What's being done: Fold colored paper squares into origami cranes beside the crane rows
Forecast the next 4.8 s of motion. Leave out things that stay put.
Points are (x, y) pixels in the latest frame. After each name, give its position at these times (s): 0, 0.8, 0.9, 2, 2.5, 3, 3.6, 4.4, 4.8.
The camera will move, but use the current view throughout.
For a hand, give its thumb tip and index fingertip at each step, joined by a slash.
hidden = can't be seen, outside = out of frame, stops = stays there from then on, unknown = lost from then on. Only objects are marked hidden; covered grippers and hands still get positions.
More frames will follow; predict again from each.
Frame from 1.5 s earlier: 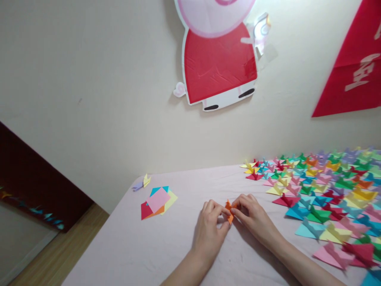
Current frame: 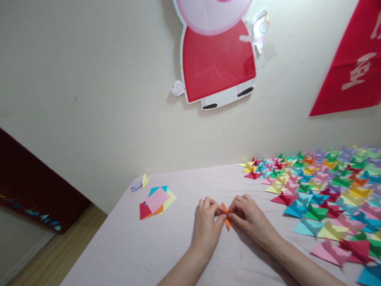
orange origami crane: (226, 215) (233, 225) (233, 225) (228, 218) stops
left hand: (222, 215)/(226, 216) (229, 220)/(233, 222) (229, 220)/(232, 222) (224, 214)/(228, 217) (223, 215)/(227, 217) (220, 215)/(224, 215) (216, 223)/(227, 221) (227, 221)/(228, 226) (217, 220)/(223, 217)

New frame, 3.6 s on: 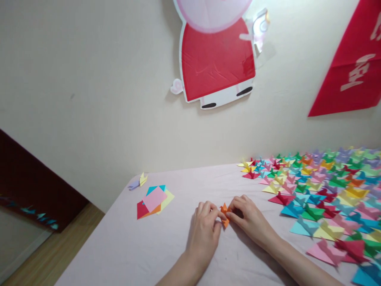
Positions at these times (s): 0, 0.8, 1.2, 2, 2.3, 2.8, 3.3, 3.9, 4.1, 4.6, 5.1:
orange origami crane: (224, 216) (225, 214) (225, 216) (225, 213) (225, 218) (226, 219) (228, 223) (226, 219) (226, 218) (233, 214) (254, 180)
left hand: (214, 222)/(225, 221) (224, 221)/(225, 225) (214, 219)/(221, 217) (226, 223)/(225, 225) (221, 212)/(222, 219) (220, 217)/(224, 217) (222, 217)/(226, 220) (221, 215)/(224, 217) (220, 214)/(223, 217) (218, 218)/(223, 211) (214, 216)/(221, 213)
right hand: (228, 211)/(231, 218) (227, 215)/(227, 220) (227, 212)/(230, 219) (230, 216)/(228, 220) (227, 214)/(229, 220) (229, 205)/(229, 211) (232, 213)/(230, 218) (229, 217)/(231, 223) (228, 217)/(230, 223) (238, 210)/(241, 216) (258, 175)/(263, 182)

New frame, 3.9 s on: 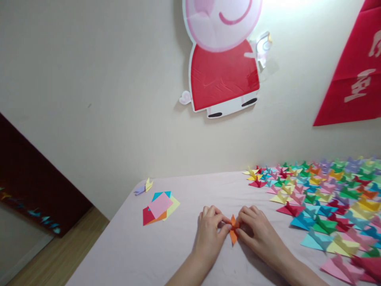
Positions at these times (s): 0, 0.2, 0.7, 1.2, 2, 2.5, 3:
orange origami crane: (233, 229) (233, 228) (240, 224) (261, 189) stops
left hand: (228, 224)/(232, 227) (228, 223)/(231, 226) (226, 227)/(230, 220) (221, 226)/(229, 222) (222, 224)/(229, 223) (211, 219)/(218, 214) (159, 219)/(155, 207)
right hand: (237, 227)/(240, 233) (235, 227)/(238, 233) (245, 220)/(249, 226) (265, 184)/(270, 191) (257, 207)/(266, 217) (237, 248)/(244, 265) (238, 246)/(246, 266)

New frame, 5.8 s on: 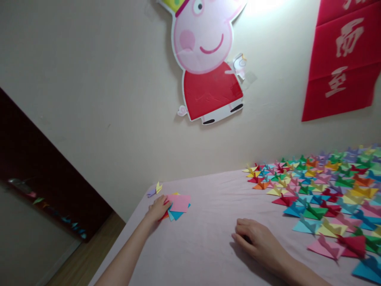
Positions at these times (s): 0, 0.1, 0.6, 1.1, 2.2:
stack of colored paper squares: (177, 205) (178, 205) (186, 207) stops
light blue paper square: hidden hidden hidden (169, 201) (236, 222)
left hand: (171, 201)/(169, 197) (175, 207)/(172, 202) (178, 203)/(174, 196) (172, 192)/(171, 189) (234, 240)/(236, 230)
right hand: (234, 232)/(243, 248) (233, 232)/(243, 247) (234, 232)/(244, 249) (235, 233)/(244, 249) (249, 230)/(248, 234)

